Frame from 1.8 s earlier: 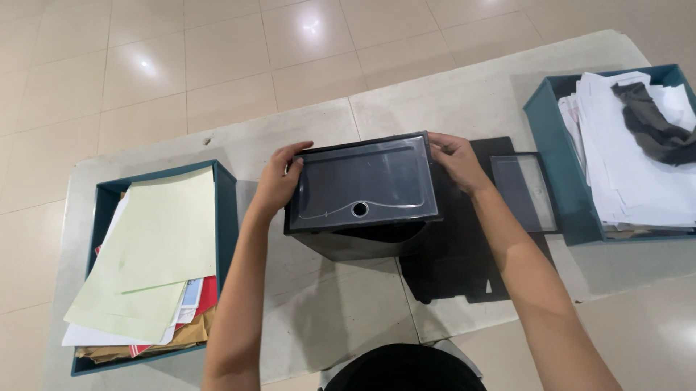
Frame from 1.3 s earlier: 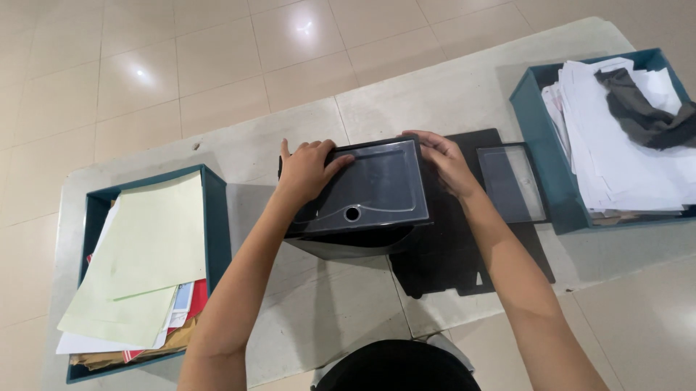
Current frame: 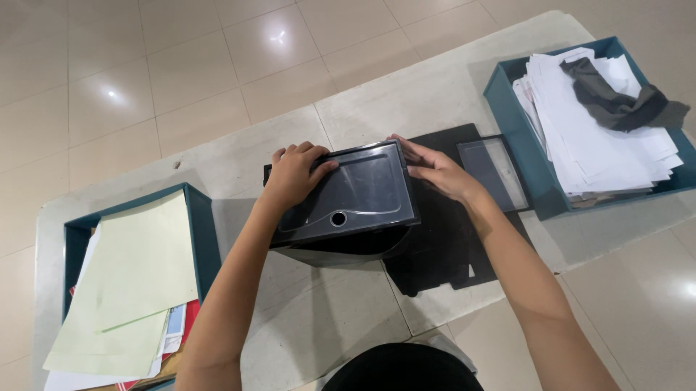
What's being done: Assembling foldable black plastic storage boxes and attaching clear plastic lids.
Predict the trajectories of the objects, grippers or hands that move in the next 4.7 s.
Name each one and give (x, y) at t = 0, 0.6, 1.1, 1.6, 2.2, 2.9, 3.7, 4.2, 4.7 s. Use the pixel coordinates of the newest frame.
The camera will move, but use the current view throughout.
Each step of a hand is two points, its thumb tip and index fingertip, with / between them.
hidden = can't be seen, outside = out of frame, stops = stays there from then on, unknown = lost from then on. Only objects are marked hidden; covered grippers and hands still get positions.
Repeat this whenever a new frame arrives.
left hand: (334, 164)/(326, 157) (338, 166)/(330, 159) (379, 160)/(376, 143) (386, 156)/(398, 134) (384, 152)/(401, 141) (396, 162)/(398, 146) (421, 193)/(397, 147) (424, 189)/(407, 158) (409, 221)/(401, 175)
right hand: (409, 172)/(392, 138) (404, 155)/(395, 144) (399, 152)/(396, 146) (414, 189)/(408, 155) (392, 223)/(405, 186) (404, 222)/(407, 206) (414, 219)/(415, 213) stops

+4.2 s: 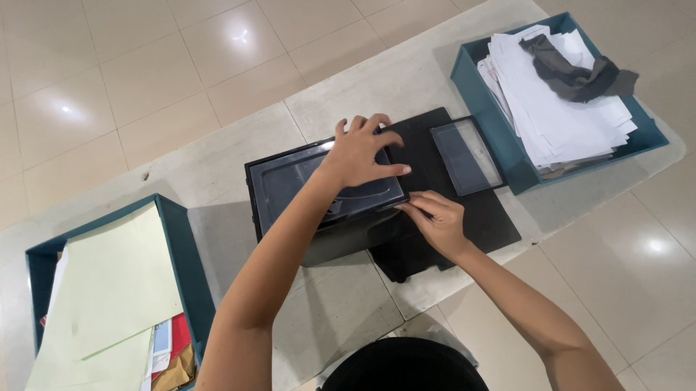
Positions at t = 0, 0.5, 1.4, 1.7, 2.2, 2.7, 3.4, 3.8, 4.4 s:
black storage box with clear lid: (327, 195) (324, 198) (323, 197) (320, 199) (320, 200) (322, 200) (322, 212) stops
left hand: (408, 176)/(389, 147) (396, 209)/(385, 165) (396, 209)/(380, 159) (393, 209)/(375, 159) (394, 208)/(375, 158) (399, 204)/(376, 155) (377, 164)/(350, 140) (374, 156)/(353, 140) (387, 185)/(357, 143)
right hand: (402, 205)/(403, 200) (403, 203)/(405, 198) (406, 200)/(409, 195) (404, 199)/(407, 193) (404, 198)/(407, 191) (406, 195)/(407, 192) (400, 171)/(401, 165) (400, 170)/(400, 163) (406, 171)/(401, 163)

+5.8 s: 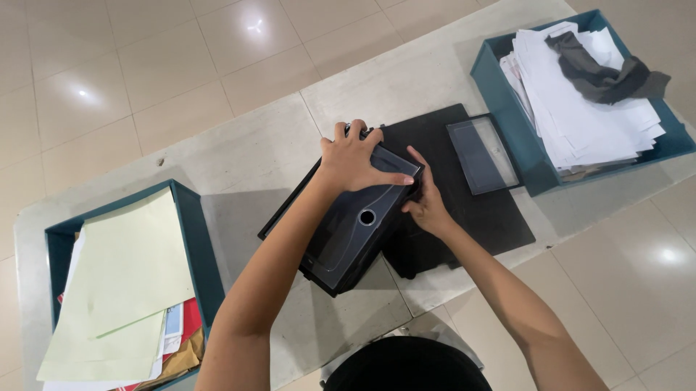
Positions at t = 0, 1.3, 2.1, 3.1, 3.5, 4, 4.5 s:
black storage box with clear lid: (343, 213) (342, 210) (318, 190) (298, 182) (296, 185) (300, 184) (296, 180)
left hand: (407, 187)/(375, 138) (404, 177)/(369, 130) (355, 131)/(301, 107) (282, 133)/(252, 111) (310, 143)/(246, 116) (325, 134)/(283, 106) (353, 166)/(305, 121)
right hand: (394, 216)/(410, 149) (364, 244)/(426, 167) (341, 256)/(366, 188) (367, 188)/(365, 178) (355, 206)/(358, 177) (364, 196)/(361, 178) (365, 196)/(362, 176)

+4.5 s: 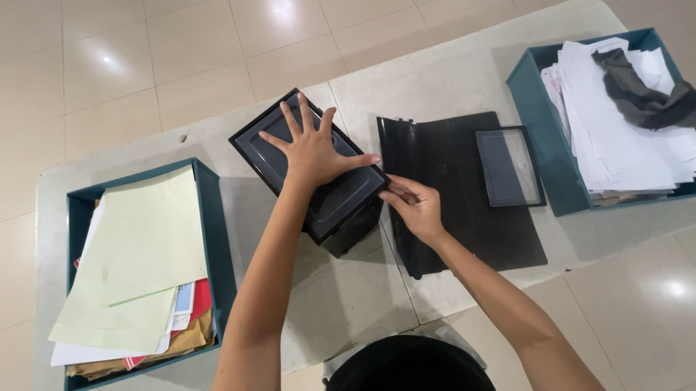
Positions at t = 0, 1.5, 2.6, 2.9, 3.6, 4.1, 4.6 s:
black storage box with clear lid: (315, 172) (327, 176) (337, 180) (352, 175) (318, 183) (320, 184) (281, 200)
left hand: (375, 163)/(330, 112) (291, 155)/(247, 129) (256, 159)/(250, 142) (284, 217)/(303, 205) (265, 245)/(271, 227) (265, 246)/(269, 226) (256, 313)/(208, 276)
right hand: (383, 195)/(383, 174) (389, 199)/(389, 133) (406, 136)/(400, 123) (422, 184)/(405, 178) (385, 202)/(373, 190) (393, 212)/(390, 196) (434, 248)/(422, 221)

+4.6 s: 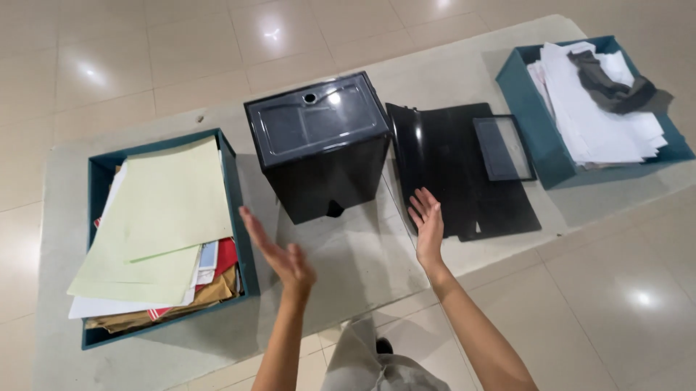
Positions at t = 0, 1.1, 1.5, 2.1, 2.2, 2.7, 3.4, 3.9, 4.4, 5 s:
open black foldable box body: hidden hidden hidden (75, 147) (75, 147) (75, 147) (75, 147) (75, 147) (75, 147) (305, 127)
clear lid with black frame: hidden hidden hidden (119, 155) (119, 155) (119, 155) (119, 155) (119, 155) (119, 155) (293, 234)
left hand: (294, 243)/(249, 213) (299, 337)/(302, 288) (179, 339)/(172, 288) (64, 258)/(47, 216) (70, 241)/(54, 203) (116, 202)/(104, 173) (219, 183)/(212, 157) (292, 177)/(288, 153) (320, 181)/(316, 157) (275, 251)/(267, 215)
right hand: (439, 204)/(425, 188) (329, 344)/(350, 314) (214, 341)/(232, 310) (82, 268)/(106, 237) (90, 257)/(111, 228) (147, 210)/(156, 190) (247, 200)/(253, 185) (312, 193)/(313, 186) (343, 208)/(369, 210) (333, 217)/(334, 218)

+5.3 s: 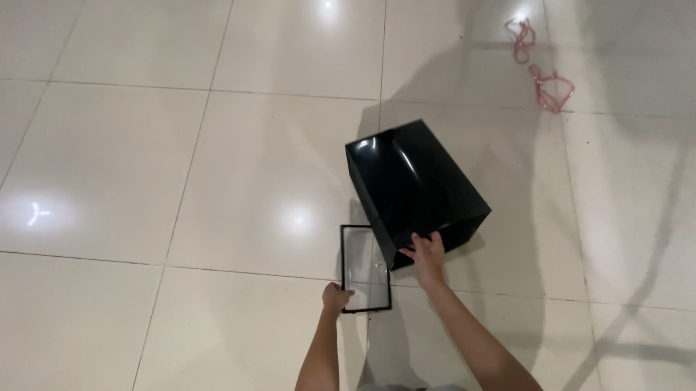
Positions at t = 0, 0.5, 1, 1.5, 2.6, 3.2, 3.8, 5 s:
open black foldable box body: (416, 192) (427, 279) (318, 258) (218, 280) (124, 287) (130, 376) (434, 380) outside
clear lid with black frame: (365, 268) (350, 206) (261, 207) (169, 239) (31, 253) (20, 304) (280, 299) (328, 315)
left hand: (356, 293)/(341, 290) (373, 246)/(353, 231) (282, 246)/(278, 249) (171, 263)/(173, 271) (14, 388)/outside outside outside outside/(322, 384)
right hand: (414, 232)/(417, 227) (406, 220)/(432, 212) (295, 223)/(298, 215) (242, 324)/(244, 266) (186, 340)/(199, 330) outside outside (518, 356)/(551, 365)

